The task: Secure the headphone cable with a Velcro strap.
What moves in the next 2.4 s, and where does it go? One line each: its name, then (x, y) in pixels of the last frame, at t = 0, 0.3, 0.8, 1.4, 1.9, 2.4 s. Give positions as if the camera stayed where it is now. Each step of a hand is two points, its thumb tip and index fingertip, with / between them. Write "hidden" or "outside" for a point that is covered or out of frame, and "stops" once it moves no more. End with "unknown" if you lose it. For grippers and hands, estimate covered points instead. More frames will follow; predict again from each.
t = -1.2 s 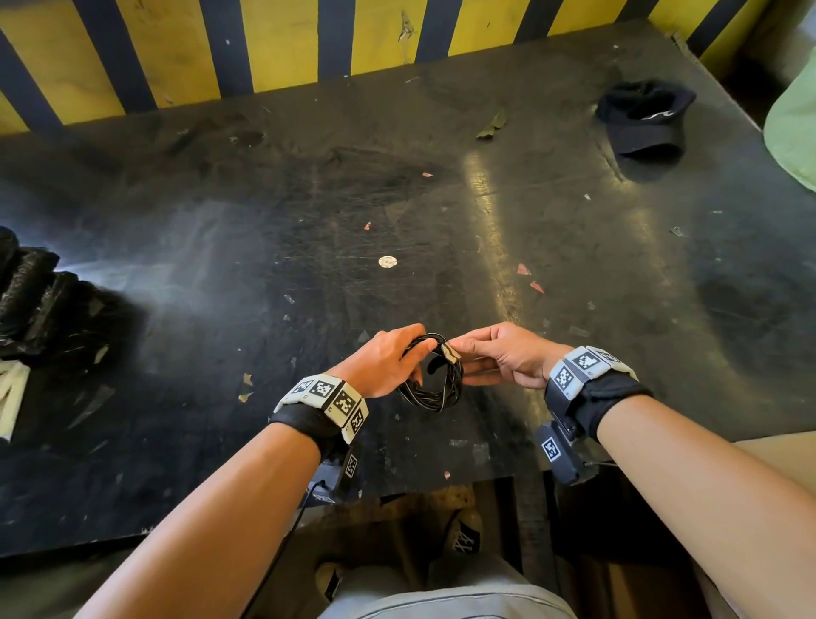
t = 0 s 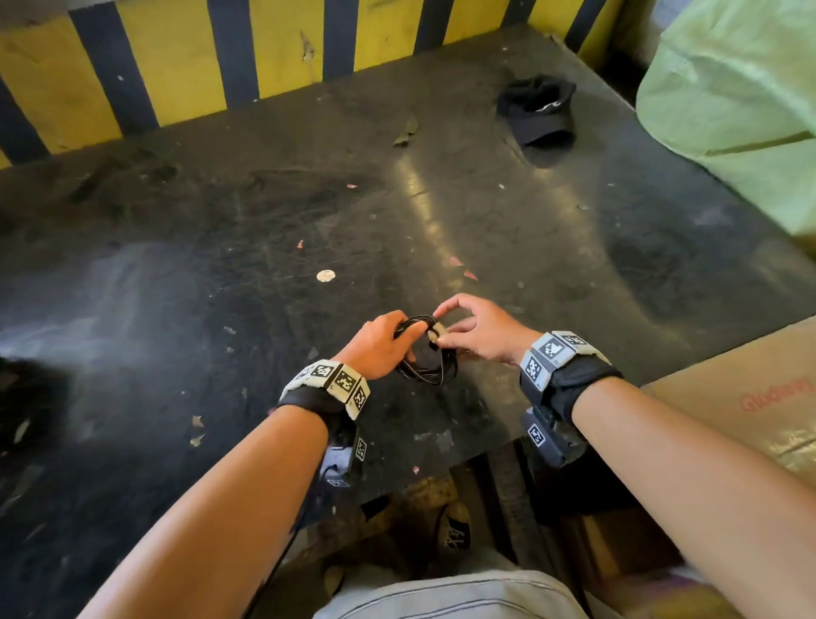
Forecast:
coiled black headphone cable: (425, 350) (501, 322) (536, 343) (521, 349) (489, 354) (467, 357)
small black Velcro strap: hidden (472, 351) (477, 352) (470, 342) (462, 319) (429, 332)
left hand: (423, 321)/(412, 336) (471, 297)/(466, 315) (471, 347)/(482, 351) (465, 347)/(466, 342) (464, 326)/(452, 332) (434, 343)/(433, 344)
right hand: (440, 344)/(440, 322) (512, 318)/(512, 302) (550, 339)/(550, 323) (540, 345)/(537, 328) (505, 352)/(500, 334) (481, 350)/(481, 334)

